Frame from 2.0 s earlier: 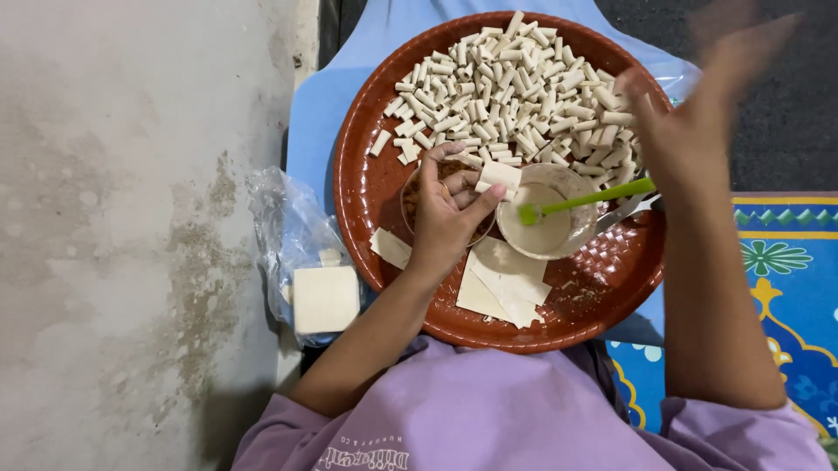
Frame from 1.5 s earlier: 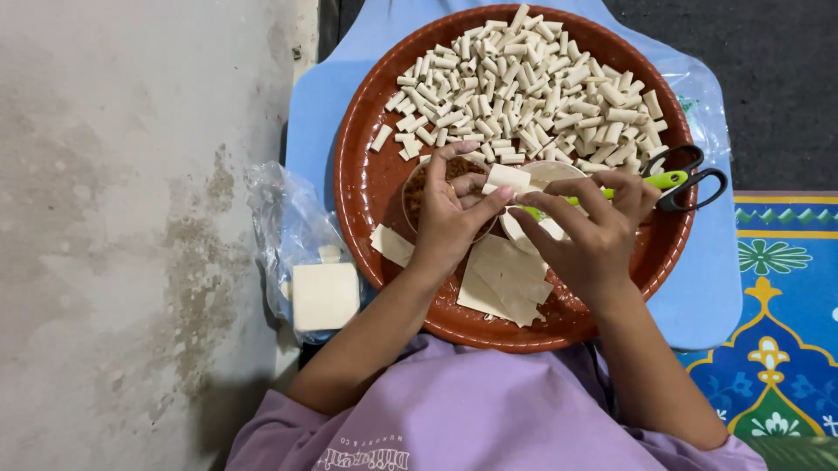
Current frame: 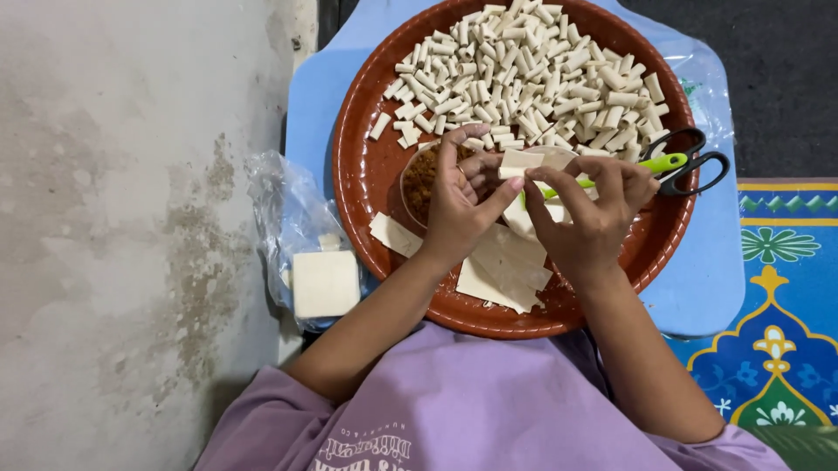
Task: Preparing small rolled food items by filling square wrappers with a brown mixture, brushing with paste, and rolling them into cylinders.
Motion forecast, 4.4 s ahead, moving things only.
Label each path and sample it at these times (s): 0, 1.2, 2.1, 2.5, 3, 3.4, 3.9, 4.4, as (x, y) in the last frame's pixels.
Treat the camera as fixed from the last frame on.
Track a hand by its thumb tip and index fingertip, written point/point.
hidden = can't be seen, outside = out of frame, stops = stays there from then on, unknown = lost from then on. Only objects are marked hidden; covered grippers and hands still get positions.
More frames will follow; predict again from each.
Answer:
left hand: (516, 179)/(482, 128) (530, 188)/(488, 137) (527, 183)/(477, 125) (519, 180)/(476, 129) (519, 183)/(474, 127) (515, 182)/(473, 129) (511, 177)/(470, 132) (506, 169)/(471, 131)
right hand: (530, 173)/(535, 174) (535, 189)/(543, 176) stops

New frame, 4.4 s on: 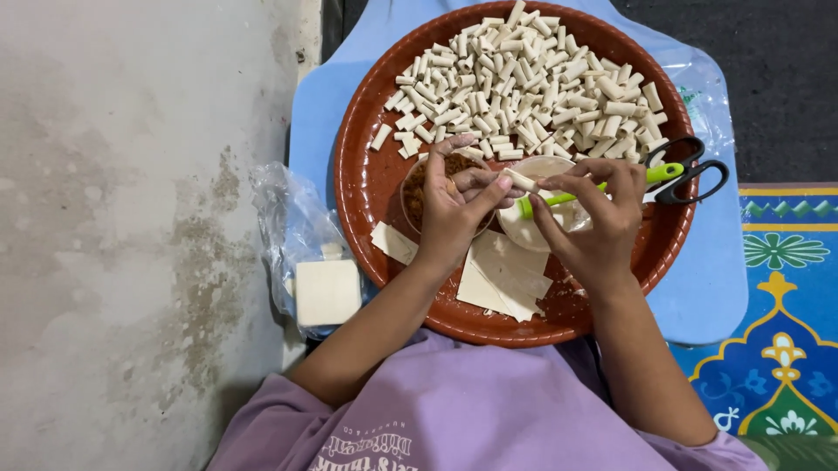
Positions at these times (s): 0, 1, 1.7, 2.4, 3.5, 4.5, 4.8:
left hand: (502, 177)/(468, 141) (501, 185)/(466, 145) (470, 125)/(454, 116) (475, 266)/(507, 238) (474, 275)/(493, 255) (473, 282)/(495, 260) (487, 283)/(490, 267)
right hand: (533, 191)/(545, 183) (533, 214)/(536, 197) (578, 195)/(561, 186) (601, 170)/(600, 158) (597, 180)/(603, 167) (600, 176)/(612, 165) (578, 110)/(569, 84)

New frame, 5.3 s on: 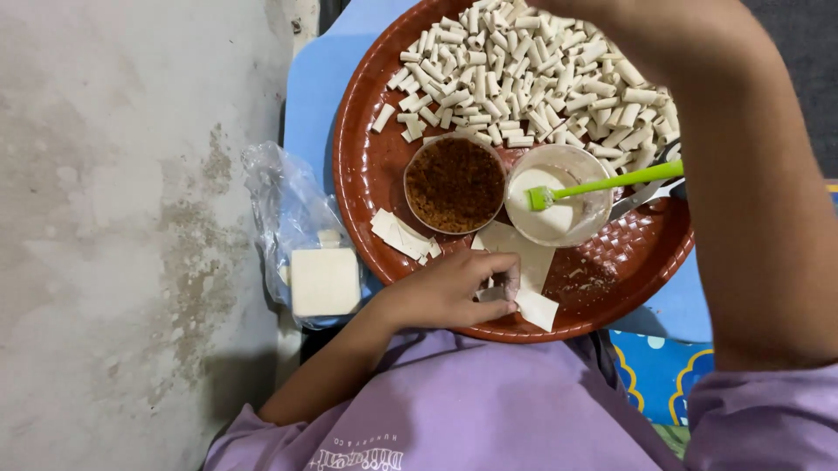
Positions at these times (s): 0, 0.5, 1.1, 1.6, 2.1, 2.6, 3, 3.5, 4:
rectangular pastry wrapper strip: (536, 307) (519, 195) (521, 174) (524, 181) (529, 192) (516, 203) (518, 200) (519, 204) (518, 215)
left hand: (507, 310)/(503, 294) (505, 226)/(512, 169) (516, 227)/(522, 161) (511, 228)/(518, 159) (518, 223)/(526, 183) (494, 217)/(509, 199) (513, 218)/(515, 202) (509, 217)/(502, 169) (508, 226)/(520, 204)
right hand: outside (576, 205)/(564, 156) (542, 212)/(526, 180) (578, 210)/(564, 179) (536, 217)/(543, 212) (523, 223)/(529, 212) (516, 229)/(539, 195) (524, 224)/(536, 212) (526, 239)/(531, 229)

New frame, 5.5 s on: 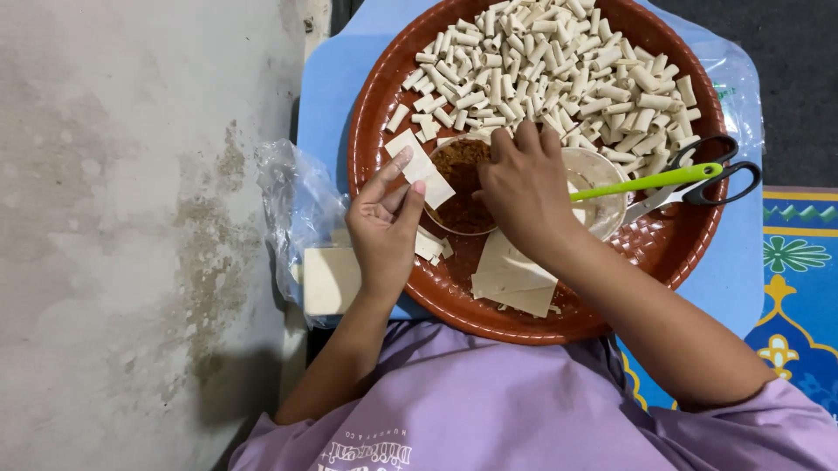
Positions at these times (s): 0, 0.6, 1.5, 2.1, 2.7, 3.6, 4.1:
rectangular pastry wrapper strip: (420, 169) (429, 170) (452, 161) (490, 184) (495, 184) (509, 187) (510, 186)
left hand: (421, 186)/(406, 156) (426, 182)/(414, 153) (450, 181)/(435, 141) (486, 195)/(483, 161) (490, 200)/(490, 168) (508, 208)/(506, 177) (507, 207)/(503, 178)
right hand: (480, 193)/(493, 174) (485, 188)/(495, 186) (760, 12)/(744, 23) (503, 213)/(503, 203) (523, 225)/(512, 220) (526, 223)/(527, 216) (530, 212)/(525, 218)

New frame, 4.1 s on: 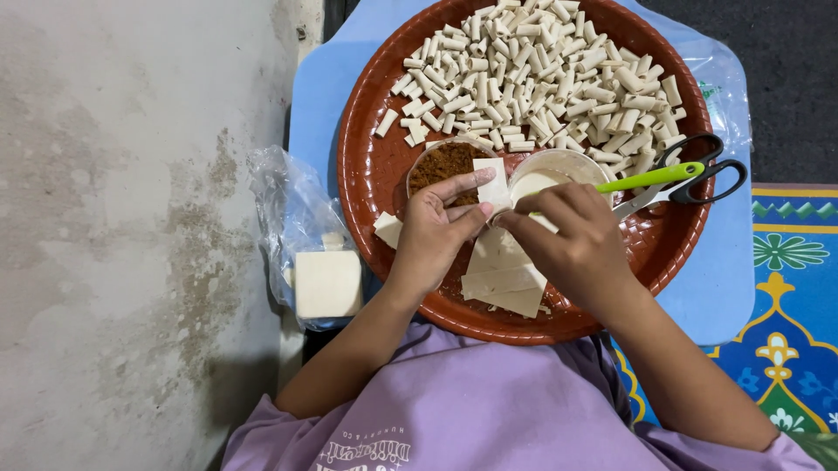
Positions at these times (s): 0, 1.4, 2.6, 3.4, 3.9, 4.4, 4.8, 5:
rectangular pastry wrapper strip: (492, 186) (493, 187) (500, 190) (506, 189) (512, 197) stops
left hand: (490, 207)/(486, 178) (489, 210)/(487, 178) (493, 224)/(506, 184) (499, 219)/(505, 182) (512, 228)/(516, 199) (498, 217)/(505, 196) (508, 225)/(509, 196) (506, 224)/(508, 197)
right hand: (513, 211)/(508, 217) (511, 212)/(503, 212) (513, 210)/(512, 209) (517, 206)/(516, 208) (523, 226)/(527, 219) (511, 226)/(503, 216) (518, 213)/(536, 198) (519, 213)/(541, 187)

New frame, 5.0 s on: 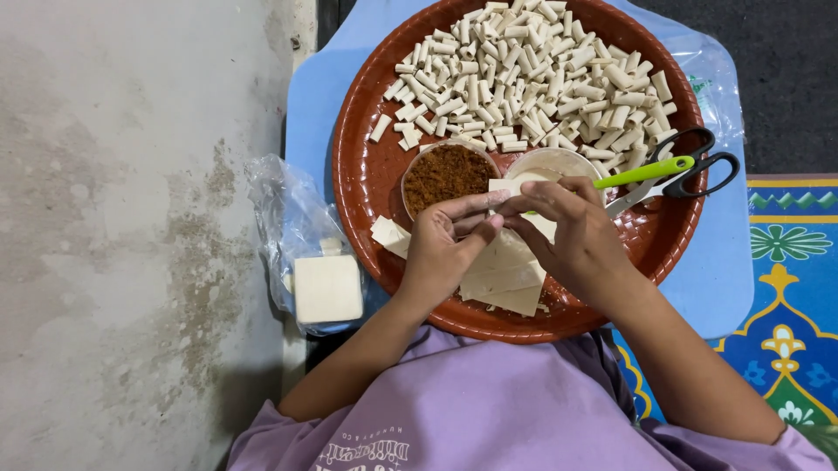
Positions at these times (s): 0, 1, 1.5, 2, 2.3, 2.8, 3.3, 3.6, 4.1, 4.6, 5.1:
rectangular pastry wrapper strip: (504, 195) (502, 198) (490, 199) (486, 198) (483, 201) (480, 199) (480, 202) (486, 209) (489, 208) (491, 209) (496, 215)
black-handled scissors: (666, 177) (666, 177) (666, 177) (664, 180) (680, 188) (684, 224) (719, 226) (784, 189) (706, 232) (701, 231) (695, 231)
green silicone pastry brush: (611, 181) (611, 181) (611, 181) (611, 181) (611, 181) (610, 205) (605, 222) (549, 209) stops
left hand: (500, 224)/(501, 198) (505, 219)/(500, 196) (487, 218)/(473, 177) (480, 213)/(478, 196) (482, 213)/(474, 201) (478, 216)/(475, 201) (480, 215)/(480, 199) (488, 215)/(486, 204) (494, 226)/(493, 203) (499, 227)/(495, 204) (502, 233)/(498, 209)
right hand: (513, 213)/(532, 186) (510, 215)/(540, 196) (713, 155)/(753, 136) (701, 154)/(722, 136) (713, 156)/(720, 132) (747, 216)/(768, 163) (744, 210)/(769, 178) outside/(827, 226) (807, 229)/(828, 181) (785, 221)/(805, 171) (767, 215)/(788, 160)

